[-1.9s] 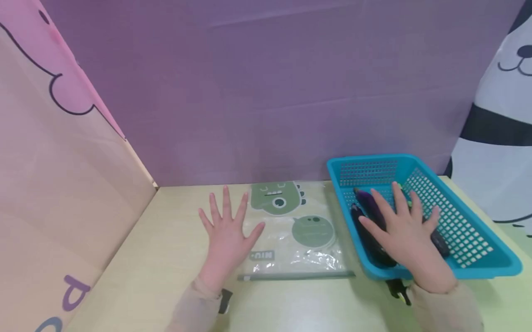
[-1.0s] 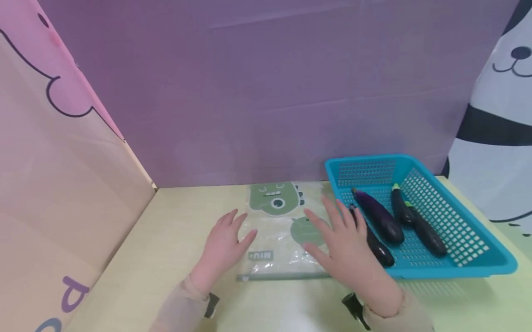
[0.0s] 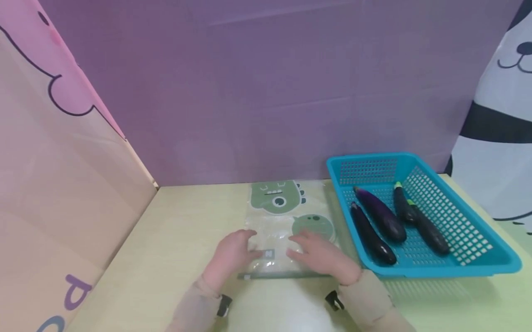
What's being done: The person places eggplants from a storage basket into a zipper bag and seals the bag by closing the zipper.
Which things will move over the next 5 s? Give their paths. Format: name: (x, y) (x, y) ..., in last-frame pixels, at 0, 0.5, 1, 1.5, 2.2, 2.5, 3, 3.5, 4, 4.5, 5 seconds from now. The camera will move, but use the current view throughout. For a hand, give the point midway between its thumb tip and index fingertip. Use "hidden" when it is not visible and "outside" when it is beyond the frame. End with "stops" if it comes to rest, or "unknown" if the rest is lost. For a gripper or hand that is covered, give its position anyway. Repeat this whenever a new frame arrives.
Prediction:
clear zipper bag with green dinosaur print: (293, 229) (293, 229) (293, 229) (293, 228) (292, 226) (293, 226) (292, 225) (293, 223) stops
left hand: (261, 242) (268, 260) (264, 267) (263, 267) (265, 263) (266, 262) (265, 262) (262, 242) (264, 225) stops
right hand: (290, 243) (294, 254) (299, 268) (301, 267) (303, 261) (302, 257) (299, 248) (299, 237) (302, 229) (306, 225) (306, 227)

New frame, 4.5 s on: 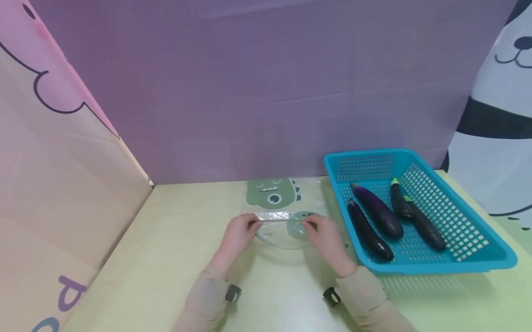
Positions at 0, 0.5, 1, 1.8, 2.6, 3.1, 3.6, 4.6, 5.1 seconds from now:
right hand: (303, 223) (303, 225) (303, 225) (305, 222) (326, 212) (346, 201) (362, 197) (360, 218) (359, 221)

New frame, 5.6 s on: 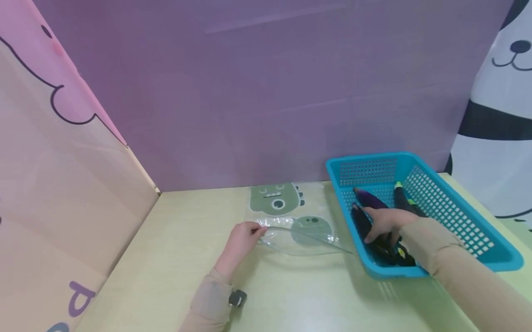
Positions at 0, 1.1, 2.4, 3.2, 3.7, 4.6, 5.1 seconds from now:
slender glossy dark eggplant: (374, 237) (373, 236) (369, 225) (368, 208) (368, 205) (366, 198) (367, 196)
right hand: (365, 224) (369, 236) (369, 225) (363, 211) (363, 205) (362, 197) (362, 196)

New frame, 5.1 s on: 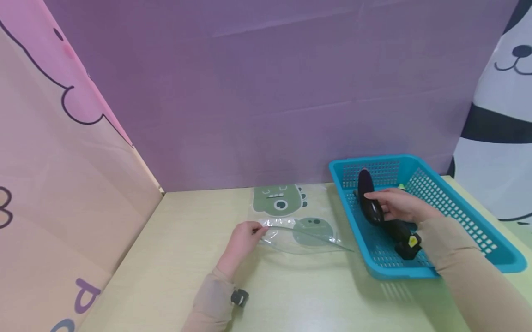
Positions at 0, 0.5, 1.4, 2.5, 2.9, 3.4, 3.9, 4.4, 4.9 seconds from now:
slender glossy dark eggplant: (369, 197) (370, 192) (356, 192) (316, 223) (305, 245) (304, 256) (298, 261) (285, 266) (286, 260)
right hand: (364, 197) (365, 191) (352, 189) (308, 219) (299, 244) (299, 255) (291, 260) (280, 263) (282, 252)

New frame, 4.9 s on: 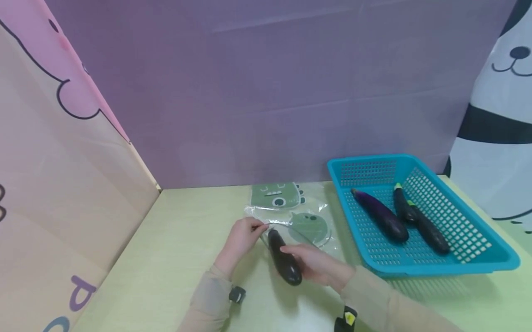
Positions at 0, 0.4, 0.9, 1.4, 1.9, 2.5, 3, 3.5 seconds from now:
slender glossy dark eggplant: (283, 257) (288, 256) (292, 248) (287, 236) (293, 229) (289, 226) (278, 222) (271, 221)
left hand: (270, 227) (268, 228) (269, 229) (272, 231) (274, 232) (274, 232) (275, 237) (274, 243)
right hand: (280, 250) (286, 249) (294, 238) (290, 229) (294, 220) (290, 219) (278, 218) (273, 218)

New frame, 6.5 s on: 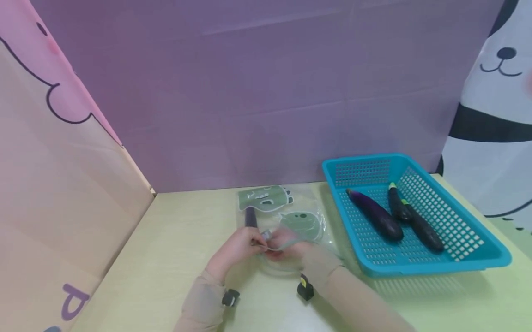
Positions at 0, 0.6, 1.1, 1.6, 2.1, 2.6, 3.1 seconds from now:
right hand: (265, 246) (273, 256) (281, 261) (283, 257) (286, 250) (304, 231) (328, 212)

